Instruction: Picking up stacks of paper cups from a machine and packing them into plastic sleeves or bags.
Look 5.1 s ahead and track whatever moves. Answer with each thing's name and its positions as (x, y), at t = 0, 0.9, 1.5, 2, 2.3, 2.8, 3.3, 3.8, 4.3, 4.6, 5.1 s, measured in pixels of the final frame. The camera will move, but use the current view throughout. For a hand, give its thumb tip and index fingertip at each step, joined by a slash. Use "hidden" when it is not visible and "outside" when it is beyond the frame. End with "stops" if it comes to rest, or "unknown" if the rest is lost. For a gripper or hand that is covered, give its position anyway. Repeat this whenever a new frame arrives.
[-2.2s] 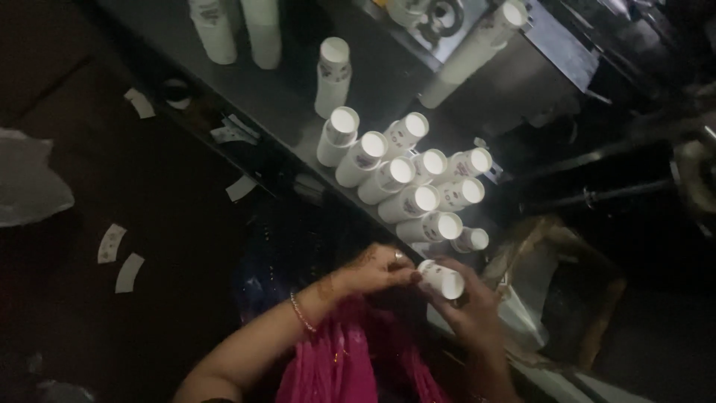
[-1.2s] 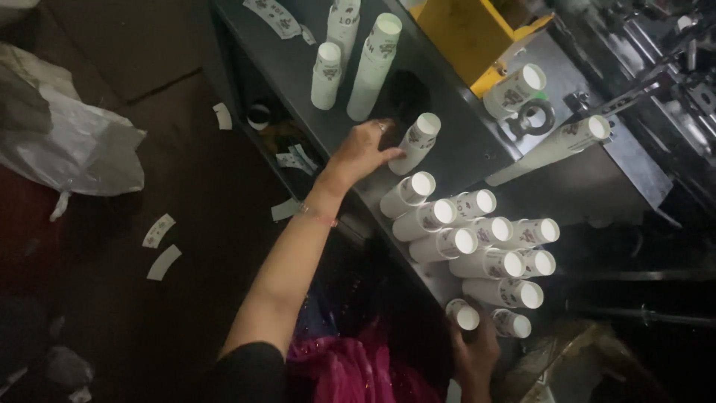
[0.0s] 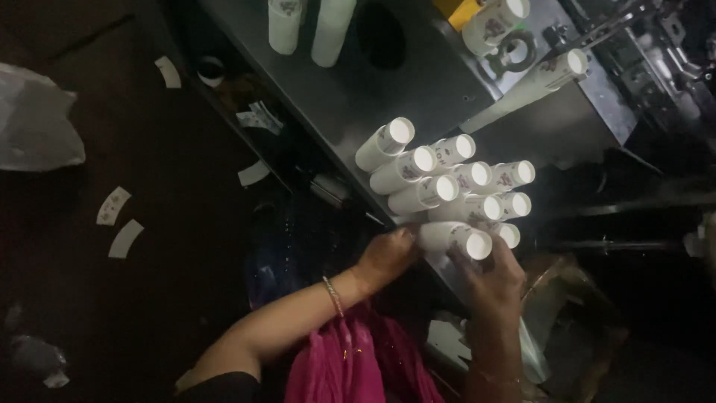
short stack of paper cups: (470, 242) (471, 236) (489, 239) (481, 243) (531, 272) (446, 269) (466, 271) (501, 309) hidden hidden hidden
stack of white printed paper cups: (445, 237) (452, 233) (460, 234) (447, 237) (448, 226) stops
stack of white printed paper cups: (284, 20) (284, 20) (284, 20) (284, 20) (284, 20) (294, 22) (365, 192) (456, 296) (495, 321) (496, 329) (501, 315)
left hand: (423, 254)/(419, 237) (437, 245)/(428, 243) (436, 245)/(424, 249) (444, 250)/(433, 251) (425, 237)/(414, 242) (304, 52)/(285, 40) (350, 214)/(345, 181) (421, 306)/(430, 276) (420, 286)/(426, 285) (447, 322)/(447, 296) (453, 301)/(447, 282)
right hand: (450, 250)/(470, 224) (451, 246)/(471, 220) (469, 245)/(496, 222) (461, 251)/(483, 226) (452, 275)/(476, 242) (438, 278)/(456, 260) (454, 283)/(472, 261) (471, 314)/(487, 286) (466, 320)/(483, 302) (462, 322)/(484, 299) (491, 315)/(518, 300)

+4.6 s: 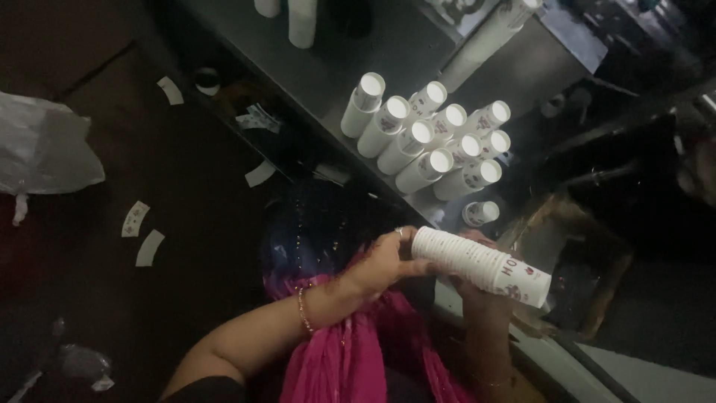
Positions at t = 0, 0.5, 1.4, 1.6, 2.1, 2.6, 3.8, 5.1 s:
stack of white printed paper cups: (481, 266) (492, 250) (494, 241) (490, 242) (517, 262) (449, 225) (475, 178) (477, 184)
tall stack of white paper cups: (302, 21) (302, 21) (302, 21) (302, 21) (302, 21) (302, 21) (302, 21) (443, 205)
left hand: (433, 269)/(433, 246) (441, 251)/(435, 235) (428, 235)/(439, 237) (429, 236)/(439, 239) (437, 250)/(443, 246) (402, 244)/(402, 243) (285, 56)/(275, 56) (415, 231)/(408, 206)
right hand: (448, 267)/(468, 241) (477, 255)/(503, 237) (470, 250)/(486, 226) (459, 257)/(478, 229) (449, 253)/(468, 222) (437, 243)/(446, 220) (462, 194)/(471, 172) (509, 227)/(510, 197)

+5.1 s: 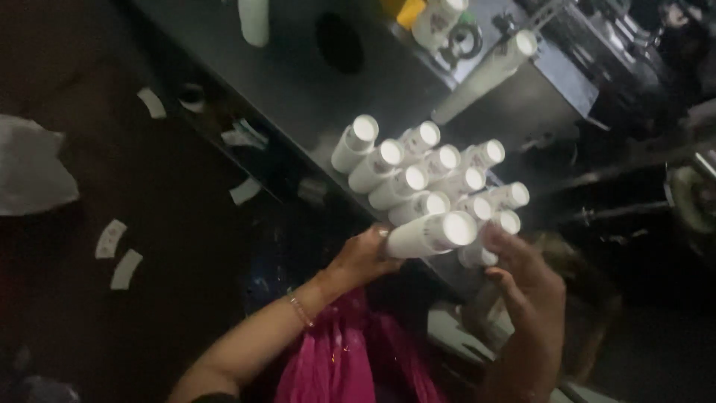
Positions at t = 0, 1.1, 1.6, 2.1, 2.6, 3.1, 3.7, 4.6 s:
tall stack of white paper cups: (431, 235) (483, 265) (489, 264) (464, 257) (462, 249) (463, 247) (470, 247) (487, 231)
left hand: (402, 258)/(395, 232) (445, 273)/(440, 239) (434, 273)/(429, 244) (423, 269)/(422, 242) (406, 259)/(408, 250) (422, 255)/(418, 252) (438, 256)/(427, 259) (361, 208)/(355, 213)
right hand: (495, 266)/(497, 234) (469, 276)/(501, 249) (499, 276)/(530, 256) (473, 284)/(477, 246) (465, 262)/(484, 234) (455, 261)/(474, 230) (458, 258)/(487, 230) (437, 258)/(449, 246)

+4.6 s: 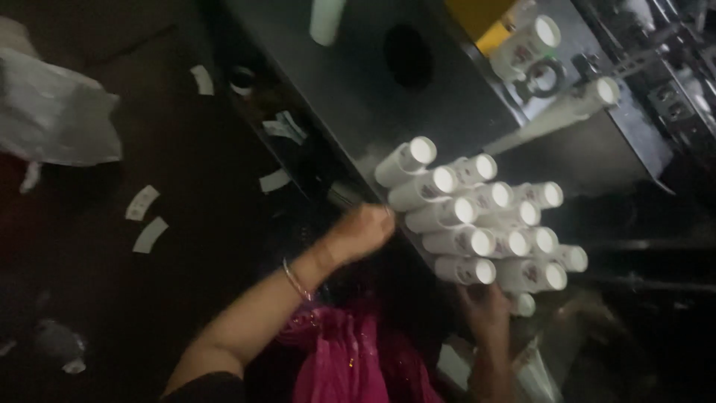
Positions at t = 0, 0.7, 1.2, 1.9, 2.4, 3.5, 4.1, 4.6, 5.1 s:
tall stack of white paper cups: (327, 20) (345, 10) (364, 187) (473, 323) (488, 334) (488, 343) (570, 347) (521, 297) (526, 293)
left hand: (392, 221)/(385, 225) (343, 59)/(326, 42) (358, 226)/(365, 193) (433, 332)/(437, 297) (451, 340)/(437, 296) (448, 351)/(455, 312) (457, 303)/(461, 281) (445, 287)/(444, 281) (442, 289)/(442, 284)
right hand: (458, 285)/(472, 275) (451, 288)/(459, 287) (454, 287)/(461, 282) (476, 332)/(494, 307) (493, 342)/(508, 320) (495, 360)/(502, 325) (473, 313)/(497, 287) (491, 302)/(508, 279) (483, 301)/(495, 284)

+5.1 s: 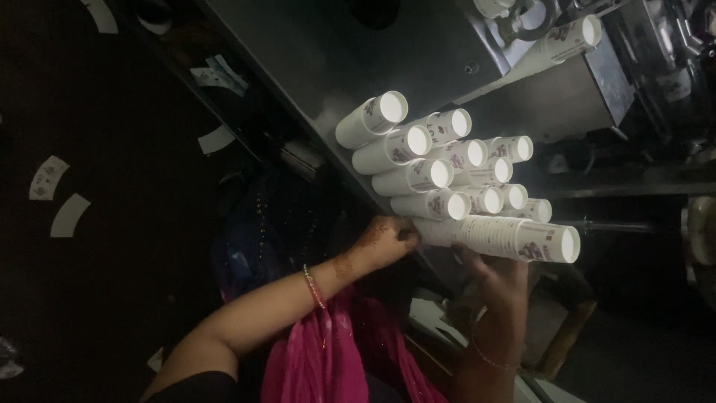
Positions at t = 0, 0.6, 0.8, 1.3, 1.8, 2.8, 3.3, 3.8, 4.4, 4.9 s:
tall stack of white paper cups: (501, 237) (496, 256) (495, 270) (495, 242) (495, 249) (589, 300) (453, 254) (519, 272) (606, 319) (590, 295)
left hand: (418, 238)/(417, 233) (435, 257)/(432, 238) (433, 259)/(439, 236) (411, 238)/(413, 233) (419, 250)/(442, 241) (415, 251)/(430, 244) (396, 241)/(400, 235) (414, 236)/(441, 226) (414, 238)/(417, 238) (416, 234)/(407, 238)
right hand: (459, 247)/(471, 230) (467, 268)/(480, 243) (473, 277)/(494, 238) (458, 246)/(481, 228) (458, 249)/(487, 229) (460, 264)/(479, 241) (428, 261)/(441, 245) (460, 256)/(488, 233) (547, 291)/(576, 275) (510, 256)/(539, 231)

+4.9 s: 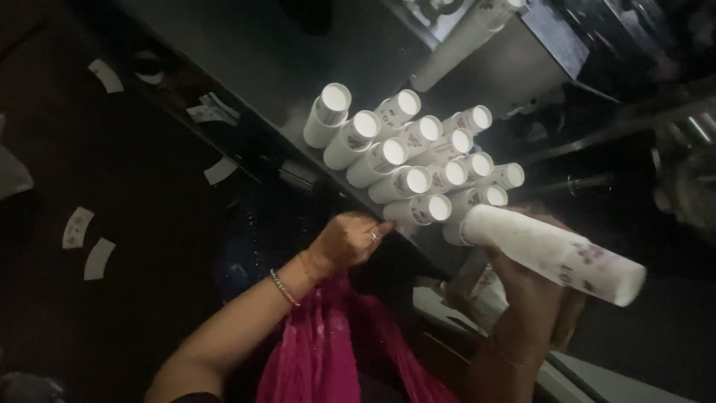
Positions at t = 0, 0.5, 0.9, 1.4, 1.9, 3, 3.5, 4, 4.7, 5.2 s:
tall stack of white paper cups: (553, 253) (459, 223) (456, 222) (452, 222) (506, 271) (407, 214) (400, 201) (408, 171) (420, 157) (430, 159)
left hand: (386, 229)/(378, 234) (388, 241)/(405, 227) (391, 240)/(404, 230) (389, 238)/(402, 233) (395, 233)/(402, 226) (347, 240)/(351, 234) (367, 234)/(372, 227) (389, 208)/(387, 208) (400, 197)/(399, 193) (408, 191)/(411, 189)
right hand: (475, 231)/(498, 201) (437, 235)/(449, 209) (437, 240)/(450, 216) (451, 243)/(466, 215) (473, 267)/(500, 241) (398, 236)/(405, 222) (468, 233)/(477, 224) (485, 220)/(493, 214) unknown

